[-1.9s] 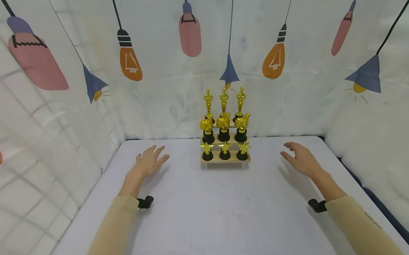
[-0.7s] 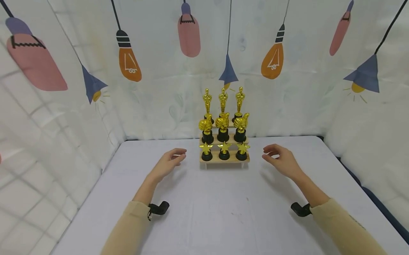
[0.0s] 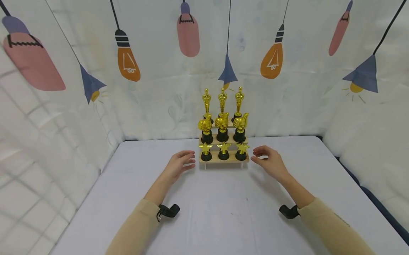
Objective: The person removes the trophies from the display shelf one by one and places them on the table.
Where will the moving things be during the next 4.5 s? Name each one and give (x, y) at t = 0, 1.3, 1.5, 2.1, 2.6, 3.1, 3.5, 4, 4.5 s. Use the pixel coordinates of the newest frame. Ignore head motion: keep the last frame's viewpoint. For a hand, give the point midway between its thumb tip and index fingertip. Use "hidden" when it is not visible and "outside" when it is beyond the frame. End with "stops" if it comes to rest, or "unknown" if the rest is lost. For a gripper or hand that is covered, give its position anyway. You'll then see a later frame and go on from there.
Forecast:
gold star trophy: (241, 152) (241, 151) (241, 152) (242, 152) (244, 152) (248, 154) (244, 158) (236, 165) (228, 170)
right hand: (248, 155) (238, 155) (237, 155) (237, 154) (240, 155) (243, 158) (240, 161) (231, 169) (223, 174)

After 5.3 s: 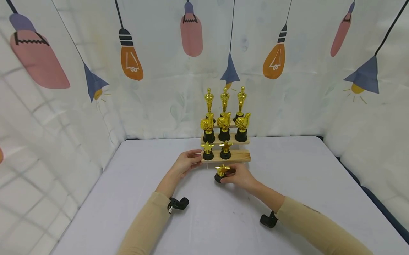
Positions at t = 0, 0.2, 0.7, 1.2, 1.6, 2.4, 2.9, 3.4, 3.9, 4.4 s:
gold star trophy: (220, 174) (219, 174) (213, 175) (209, 174) stops
right hand: (215, 177) (213, 178) (208, 178) (204, 178) (204, 178) (205, 178) (210, 178) (215, 172) (225, 160) (227, 156)

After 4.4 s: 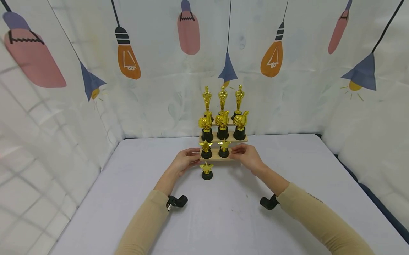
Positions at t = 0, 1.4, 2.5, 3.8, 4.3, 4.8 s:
gold star trophy: (224, 149) (223, 149) (223, 150) (225, 152) (225, 154) (223, 161)
right hand: (225, 154) (220, 151) (218, 152) (219, 155) (220, 159) (218, 165)

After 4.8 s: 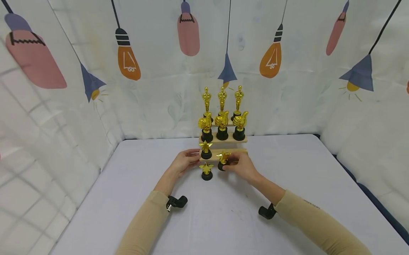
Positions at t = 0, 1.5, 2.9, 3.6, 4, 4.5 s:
gold star trophy: (223, 161) (223, 171) stops
right hand: (218, 165) (217, 174) (222, 172) (223, 160) (219, 156) (214, 153)

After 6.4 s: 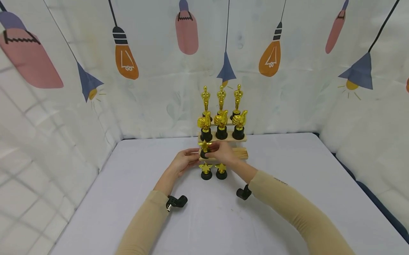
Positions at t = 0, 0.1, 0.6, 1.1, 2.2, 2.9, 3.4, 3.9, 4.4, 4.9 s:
gold star trophy: (204, 149) (205, 149) (206, 150) (208, 150) (217, 152) (229, 153) (236, 156) (239, 162) (238, 168) (238, 170)
right hand: (200, 152) (199, 152) (201, 152) (202, 152) (212, 154) (224, 156) (231, 159) (235, 166) (233, 171) (233, 174)

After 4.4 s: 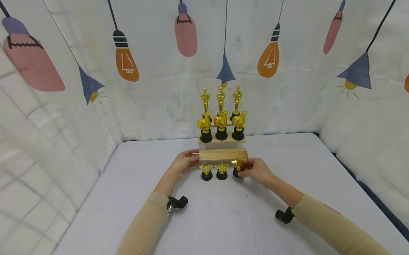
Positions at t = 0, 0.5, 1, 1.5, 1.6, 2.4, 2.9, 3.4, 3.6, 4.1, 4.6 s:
right hand: (233, 172) (233, 175) (233, 176) (233, 174) (233, 174) (238, 172) (244, 160) (245, 147) (243, 142) (241, 136) (240, 134)

